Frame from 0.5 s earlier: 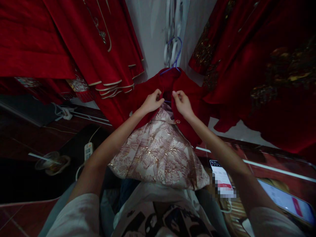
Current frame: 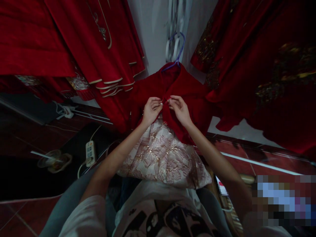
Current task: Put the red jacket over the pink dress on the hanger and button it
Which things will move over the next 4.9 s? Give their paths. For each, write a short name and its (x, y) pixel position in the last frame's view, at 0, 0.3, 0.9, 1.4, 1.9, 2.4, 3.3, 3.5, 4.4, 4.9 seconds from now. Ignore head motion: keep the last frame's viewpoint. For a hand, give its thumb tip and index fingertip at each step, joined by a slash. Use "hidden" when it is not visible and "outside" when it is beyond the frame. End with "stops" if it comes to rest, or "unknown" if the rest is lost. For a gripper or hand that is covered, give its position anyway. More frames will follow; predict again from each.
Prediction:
left hand: (163, 106)/(160, 101) (164, 104)/(163, 102) (164, 104)/(165, 102) (167, 104)/(167, 103) (167, 104)/(170, 104) (163, 111)/(161, 112) (152, 113)/(148, 109) (151, 113)/(149, 108) (150, 111)/(149, 109) (147, 125)/(146, 116)
right hand: (171, 100)/(171, 98) (167, 103)/(170, 100) (168, 101)/(172, 101) (169, 102)/(174, 101) (169, 107)/(174, 99) (174, 111)/(180, 106) (152, 112)/(156, 107) (153, 110)/(154, 106) (154, 109)/(154, 107) (161, 115)/(160, 114)

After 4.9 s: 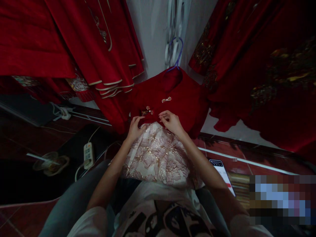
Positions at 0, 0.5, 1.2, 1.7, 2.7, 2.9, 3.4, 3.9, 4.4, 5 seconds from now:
left hand: (146, 126)/(145, 118) (151, 125)/(153, 124) (154, 130)/(155, 127) (153, 127)/(152, 126) (154, 129)/(153, 128) (154, 132)/(151, 127) (155, 130)/(155, 128) (155, 130)/(154, 129) (157, 130)/(154, 129) (150, 111)/(152, 111)
right hand: (160, 117)/(160, 116) (166, 130)/(168, 128) (159, 131)/(160, 129) (157, 126)/(155, 123) (156, 126)/(154, 124) (157, 130)/(159, 123) (159, 131)/(159, 125) (158, 129)/(157, 126) (159, 128)/(158, 127) (167, 132)/(165, 130)

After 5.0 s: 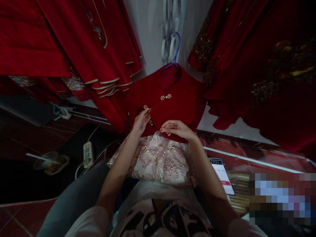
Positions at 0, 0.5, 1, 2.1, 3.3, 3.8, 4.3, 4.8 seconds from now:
red jacket: (166, 102) (166, 103) (167, 104) (166, 104) (168, 91) (170, 88) (169, 97) (168, 105)
pink brocade dress: (157, 157) (157, 157) (157, 157) (157, 157) (157, 157) (157, 157) (157, 157) (159, 142)
left hand: (147, 110)/(149, 110) (149, 108)/(151, 111) (167, 102)/(165, 98) (169, 101)/(169, 98) (149, 85)/(144, 75) (132, 81)/(131, 77) (134, 95)/(133, 95) (140, 83)/(143, 82)
right hand: (164, 131)/(162, 129) (163, 131)/(161, 129) (168, 134)/(166, 132) (172, 108)/(173, 107) (174, 89)/(188, 83) (198, 80)/(199, 82) (198, 75)/(195, 80) (199, 84)/(197, 88)

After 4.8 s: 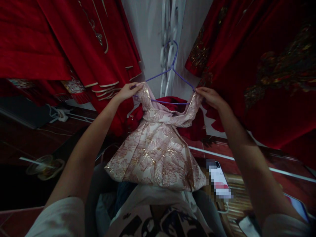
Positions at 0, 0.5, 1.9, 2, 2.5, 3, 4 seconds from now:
left hand: (140, 87)/(142, 86) (135, 95)/(133, 99) (169, 112)/(166, 114) (169, 112)/(166, 114) (168, 111)/(165, 114) (171, 111)/(168, 113) (134, 91)/(135, 96)
right hand: (196, 89)/(195, 92) (210, 100)/(207, 100) (213, 97)/(212, 97) (213, 98)/(212, 98) (216, 98)/(214, 99) (211, 85)/(208, 84) (203, 79)/(201, 78)

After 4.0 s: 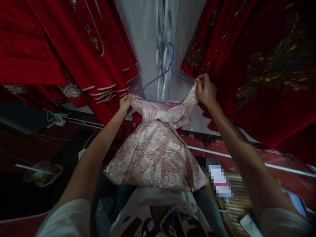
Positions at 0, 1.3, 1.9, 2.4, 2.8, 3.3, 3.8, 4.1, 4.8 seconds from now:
red jacket: (136, 120) (132, 119) (137, 101) (145, 102) (150, 101) (163, 96) (165, 98) (163, 97) (161, 102)
pink brocade dress: (157, 145) (158, 145) (157, 145) (156, 155) stops
left hand: (131, 93)/(133, 98) (128, 114)/(130, 111) (140, 66)/(136, 72) (147, 87)/(145, 88) (146, 92)/(145, 92) (146, 91)/(144, 91) (147, 94)/(145, 93) (151, 102)/(150, 99) (156, 107)/(153, 101)
right hand: (198, 79)/(196, 78) (195, 81)/(192, 83) (193, 82)/(191, 84) (179, 89)/(183, 92) unknown

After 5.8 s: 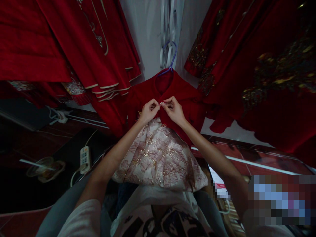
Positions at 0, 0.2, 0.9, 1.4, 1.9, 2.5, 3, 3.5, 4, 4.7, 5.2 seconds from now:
left hand: (159, 107)/(158, 108) (160, 107)/(159, 109) (161, 109)/(160, 109) (161, 109)/(162, 109) (143, 123)/(143, 118) (166, 127)/(167, 120) (152, 124)/(148, 119) (151, 118)/(149, 114) (150, 118)/(149, 115) (149, 136)/(146, 128) (154, 133)/(153, 126)
right hand: (162, 104)/(165, 103) (162, 104)/(165, 103) (162, 106)/(164, 103) (161, 106)/(164, 102) (171, 128)/(162, 115) (163, 116)/(165, 114) (158, 119)/(153, 115) (153, 116)/(152, 112) (153, 115)/(151, 112) (166, 135)/(166, 130) (169, 131)/(172, 127)

